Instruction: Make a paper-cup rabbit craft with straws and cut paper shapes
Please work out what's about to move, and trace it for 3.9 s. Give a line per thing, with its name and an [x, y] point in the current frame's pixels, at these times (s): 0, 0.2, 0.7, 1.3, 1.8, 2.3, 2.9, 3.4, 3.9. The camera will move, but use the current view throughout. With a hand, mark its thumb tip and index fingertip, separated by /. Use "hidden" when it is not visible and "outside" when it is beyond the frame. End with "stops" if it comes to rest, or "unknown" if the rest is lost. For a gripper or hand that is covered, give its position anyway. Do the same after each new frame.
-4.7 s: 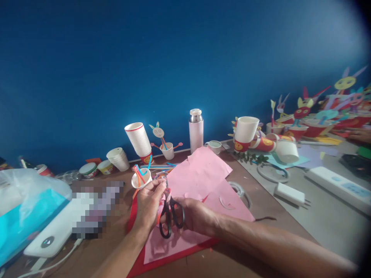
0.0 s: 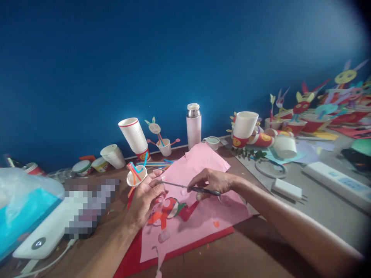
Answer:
black-handled scissors: [195, 188] [195, 186] [214, 155] [228, 160] [227, 162] [228, 167] stops
small strip of tape: [162, 175] [161, 176] [161, 180] [161, 181] [162, 181] [166, 183] [176, 185] [180, 182] [179, 182]
left hand: [164, 184]/[162, 173] [163, 185]/[162, 173] [163, 184]/[164, 179] [162, 184]/[163, 181] [163, 185]/[164, 180] [166, 186]/[167, 183] [171, 191]/[172, 188] [171, 197]/[174, 188] [173, 196]/[173, 198]
right hand: [199, 202]/[189, 193] [198, 198]/[190, 190] [214, 158]/[210, 153] [230, 160]/[225, 159] [231, 164]/[225, 160] [223, 149]/[222, 151] [178, 189]/[177, 190] [179, 183]/[182, 185] [180, 181]/[180, 178]

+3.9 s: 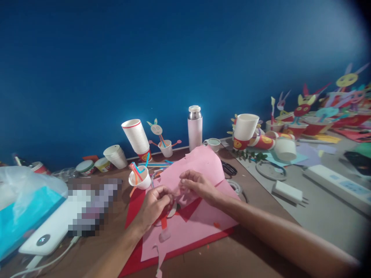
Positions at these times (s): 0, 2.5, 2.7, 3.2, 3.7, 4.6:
red paper rabbit cutout: [164, 218] [164, 218] [164, 218] [166, 208] [165, 210] [164, 188]
left hand: [174, 196]/[174, 198] [136, 178]/[138, 173] [165, 197]/[168, 203] [168, 211]/[170, 204] [165, 197]/[166, 204] [161, 185]/[163, 184]

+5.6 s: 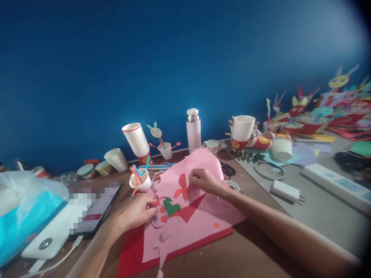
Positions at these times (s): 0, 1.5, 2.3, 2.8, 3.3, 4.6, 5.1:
white paper cup with orange and blue straws: [140, 181] [140, 181] [140, 181] [140, 181] [143, 172] hidden [171, 185]
pink paper rabbit face with red ears: [157, 203] [157, 202] [157, 189] [174, 187] [173, 184] [179, 163] [171, 150]
red paper rabbit cutout: [183, 187] [188, 205] stops
smaller pink paper sheet with cut edges: [191, 171] [191, 177] [205, 161] stops
left hand: [154, 208]/[148, 217] [154, 203]/[149, 206] [157, 184]/[163, 185] [143, 175]/[146, 175] [133, 171]/[128, 169] unknown
right hand: [193, 179]/[193, 183] [197, 174]/[191, 172] [182, 186]/[181, 190] [183, 183]/[183, 189] [183, 183]/[183, 188] [187, 162]/[188, 170] [182, 150]/[180, 156]

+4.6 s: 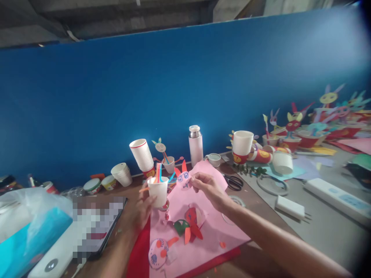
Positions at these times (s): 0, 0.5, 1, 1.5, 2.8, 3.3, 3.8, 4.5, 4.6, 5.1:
white paper cup with orange and blue straws: hidden [177, 204] [180, 205] [181, 207] [184, 215] [179, 221] [177, 222] [179, 225] [177, 224] [167, 216]
pink paper rabbit face with red ears: [184, 180] [177, 168] [176, 169] [174, 173] [169, 183] [165, 189] [165, 189] [166, 190] [165, 190] [155, 185]
right hand: [191, 179]/[192, 186] [187, 168]/[184, 174] [183, 170]/[182, 175] [182, 173]/[182, 177] [177, 181]/[179, 184] [174, 187]/[176, 191] [174, 190]/[175, 193] [174, 191]/[176, 193] [174, 192]/[175, 193] [182, 174]/[175, 173]

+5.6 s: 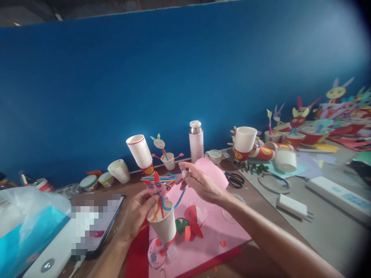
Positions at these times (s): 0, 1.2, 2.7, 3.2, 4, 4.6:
white paper cup with orange and blue straws: [163, 222] [169, 235] [170, 230] [171, 229] [174, 232] [173, 233]
pink paper rabbit face with red ears: [157, 188] [163, 195] [164, 191] [165, 190] [170, 195] [170, 194]
left hand: [160, 196]/[162, 189] [168, 203]/[171, 197] [169, 198]/[171, 192] [169, 199]/[171, 194] [174, 202]/[177, 196] [174, 203]/[176, 196]
right hand: [186, 177]/[178, 166] [186, 206]/[165, 192] [178, 193]/[174, 198] [177, 195]/[176, 199] [185, 195]/[177, 199] [185, 198]/[177, 202]

